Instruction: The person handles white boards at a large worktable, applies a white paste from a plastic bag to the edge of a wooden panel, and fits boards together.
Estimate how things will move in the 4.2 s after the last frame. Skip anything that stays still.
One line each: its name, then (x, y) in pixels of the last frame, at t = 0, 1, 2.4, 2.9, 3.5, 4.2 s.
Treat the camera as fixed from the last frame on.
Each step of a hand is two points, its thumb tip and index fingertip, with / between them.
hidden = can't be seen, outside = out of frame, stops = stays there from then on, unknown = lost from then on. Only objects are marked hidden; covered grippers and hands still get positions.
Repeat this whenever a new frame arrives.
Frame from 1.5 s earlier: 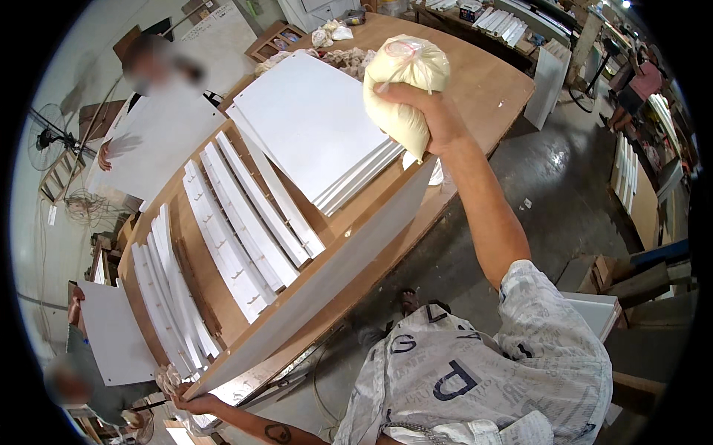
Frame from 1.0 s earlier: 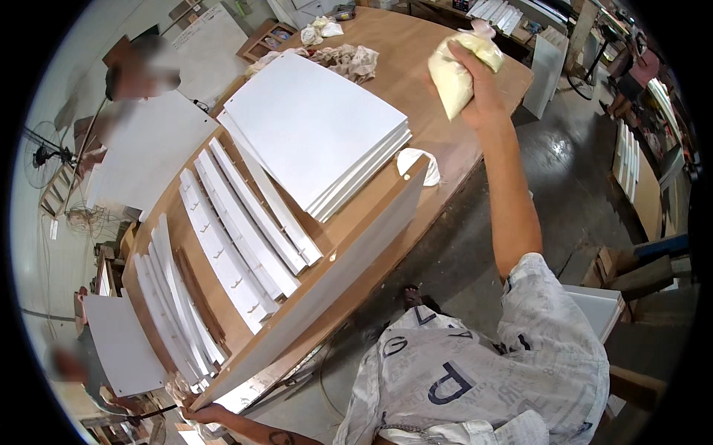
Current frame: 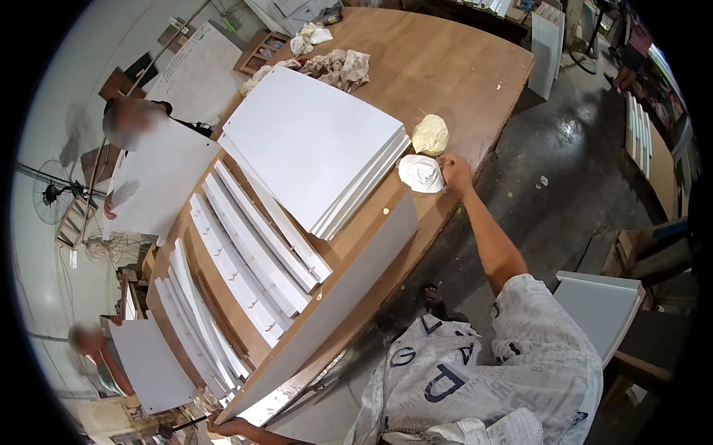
plastic bag of white paste: (421, 172) (421, 172) (417, 188) (483, 235) outside outside
large white wooden panel: (336, 298) (336, 309) (357, 278) (352, 264) (357, 265) (306, 336)
left hand: (206, 423)/(216, 418) (213, 432)/(223, 428) (214, 415)/(220, 403) (210, 412)/(211, 399) (218, 404)/(226, 396) (213, 404)/(228, 390)
right hand: (445, 162)/(443, 154) (429, 150)/(431, 132) (423, 183)/(426, 178) (482, 212)/(477, 201) (526, 338)/(439, 308) (403, 435)/(371, 400)

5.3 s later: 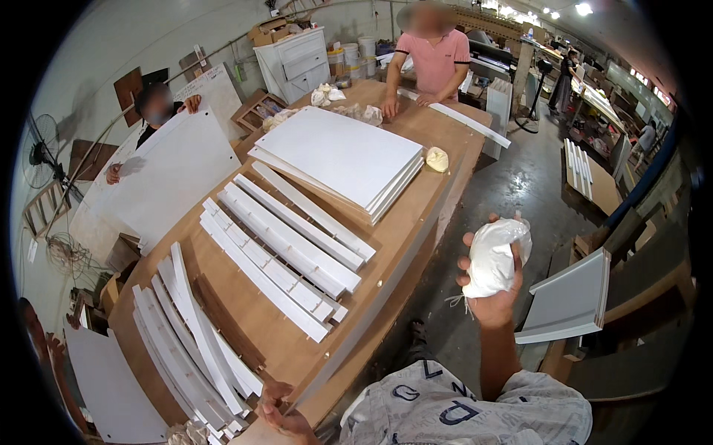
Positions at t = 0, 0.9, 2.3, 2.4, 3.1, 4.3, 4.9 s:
plastic bag of white paste: (496, 256) (509, 274) (487, 249) (487, 248) (480, 250) (409, 303) (287, 346)
large white wooden panel: (379, 291) (381, 298) (378, 294) (377, 293) (373, 290) (363, 305) (288, 393)
left hand: (264, 404)/(289, 395) (268, 407)/(292, 398) (268, 405)/(293, 394) (268, 405)/(293, 393) (268, 406)/(295, 397) (263, 398)/(291, 388) (245, 420)/(290, 384)
right hand: (524, 246)/(494, 220) (559, 273)/(475, 224) (510, 237)/(465, 227) (510, 237)/(465, 227) (503, 238)/(459, 228) (450, 296)/(376, 275) (285, 365)/(271, 314)

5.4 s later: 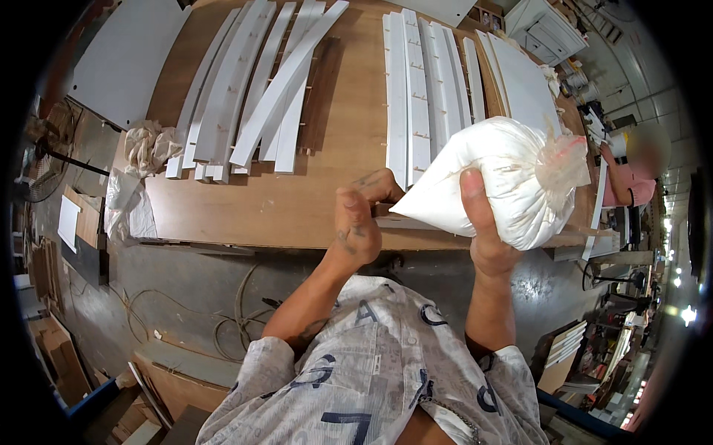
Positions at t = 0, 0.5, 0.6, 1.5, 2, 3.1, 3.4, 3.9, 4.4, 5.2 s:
plastic bag of white paste: (499, 184) (503, 181) (511, 182) (558, 206) (576, 222) (605, 235) (611, 240) (619, 245) (623, 251) (624, 255)
large white wooden panel: (403, 221) (408, 217) (416, 216) (480, 221) (495, 227) (498, 236) (488, 235) (484, 238) (480, 240) (473, 236)
left hand: (345, 198)/(391, 209) (349, 190)/(396, 205) (347, 191)/(397, 204) (332, 194)/(382, 212) (328, 190)/(376, 212) (303, 194)/(358, 206) (290, 191)/(350, 204) (276, 197)/(330, 203) (257, 203)/(316, 207) (251, 210)/(303, 198)
right hand: (448, 185)/(489, 148) (461, 187)/(512, 147) (469, 187)/(521, 149) (541, 200)/(582, 184) (564, 212)/(595, 202) (598, 225)/(616, 220) (608, 229)/(624, 224) (620, 236)/(628, 234) (625, 243)/(632, 243) (628, 247)/(631, 248)

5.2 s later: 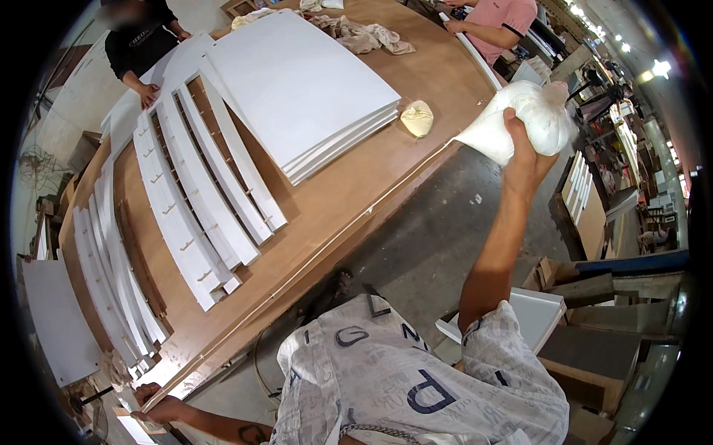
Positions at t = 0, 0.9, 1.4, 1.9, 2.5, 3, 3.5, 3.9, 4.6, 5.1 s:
plastic bag of white paste: (521, 121) (520, 122) (459, 151) (437, 128) stops
large white wooden panel: (317, 260) (315, 260) (298, 244) (297, 252) (239, 301) (149, 350) (187, 331) (208, 298) (228, 296) (253, 306)
long white strip with dowels: (162, 225) (162, 225) (162, 225) (162, 225) (162, 225) (162, 225) (162, 225) (162, 225) (154, 225) (97, 295)
left hand: (132, 414)/(144, 390) (131, 412)/(144, 393) (124, 401)/(127, 378) (125, 401)/(125, 379) (130, 400)/(147, 376) (158, 367)/(160, 349) (217, 366)/(212, 337) (239, 351)/(235, 325) (248, 345)/(246, 326) (223, 321)/(223, 307)
right hand: (510, 111)/(524, 101) (515, 111)/(526, 104) (460, 146)/(462, 139) (431, 158)/(423, 162) (309, 321)/(321, 315) outside/(175, 440) (118, 336)/(121, 331) (205, 221)/(219, 214) (189, 260)/(198, 235) (93, 320)/(92, 283)

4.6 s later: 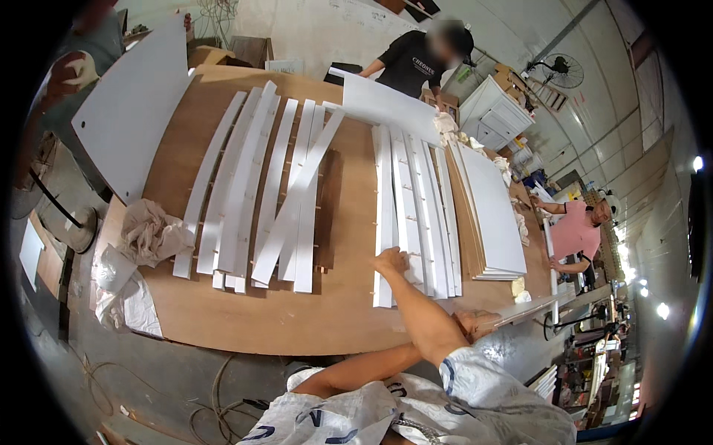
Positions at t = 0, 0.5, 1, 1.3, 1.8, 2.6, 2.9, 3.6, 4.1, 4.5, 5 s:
large white wooden panel: (533, 309) (499, 324) (495, 313) (510, 311) (487, 299) (502, 296) (502, 295) (472, 322) (529, 322) (530, 333) (532, 334)
long white strip with dowels: (384, 211) (418, 218) (638, 343) hidden (621, 392) (611, 361) (586, 315) (575, 321) (613, 270) (517, 290) (525, 293)
left hand: (471, 345)/(468, 334) (464, 323)/(461, 315) (461, 303)/(454, 297) (448, 304)/(440, 297) (422, 293)/(410, 278) (481, 270)/(466, 256) (487, 256)/(473, 248) (398, 315)/(393, 301) (488, 333)/(481, 288) (484, 349)/(478, 299) (503, 319)/(490, 299)
right hand: (378, 259)/(401, 252) (422, 231)/(426, 209) (603, 405)/(621, 366) unknown

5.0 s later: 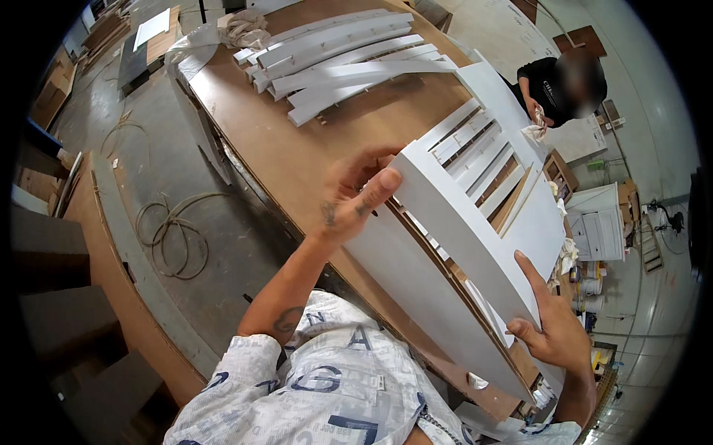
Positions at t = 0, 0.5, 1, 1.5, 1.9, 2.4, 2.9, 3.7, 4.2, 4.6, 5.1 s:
large white wooden panel: (437, 306) (437, 303) (435, 291) (427, 287) (417, 282) (446, 310) (445, 295) (446, 319) (457, 340) (465, 337) (445, 313)
long white strip with dowels: (479, 245) (477, 247) (470, 252) (465, 257) (461, 264) (491, 291) (517, 310) (503, 294) (510, 317) (512, 319) (498, 286)
left hand: (398, 179)/(406, 147) (391, 176)/(397, 147) (379, 182)/(391, 151) (356, 175)/(378, 149) (330, 165)/(354, 147) (350, 143)/(360, 144) (361, 98)/(367, 82) (540, 274)/(508, 231) (533, 269)/(522, 222) (536, 271)/(512, 214) (539, 289)/(508, 237)
right hand: (508, 327)/(524, 256) (502, 324)/(517, 259) (494, 326)/(516, 258) (489, 333)/(514, 261) (492, 334)/(507, 279) (563, 335)/(560, 319) (558, 315)/(541, 323) (548, 312)/(537, 325) (544, 326)/(535, 331) unknown

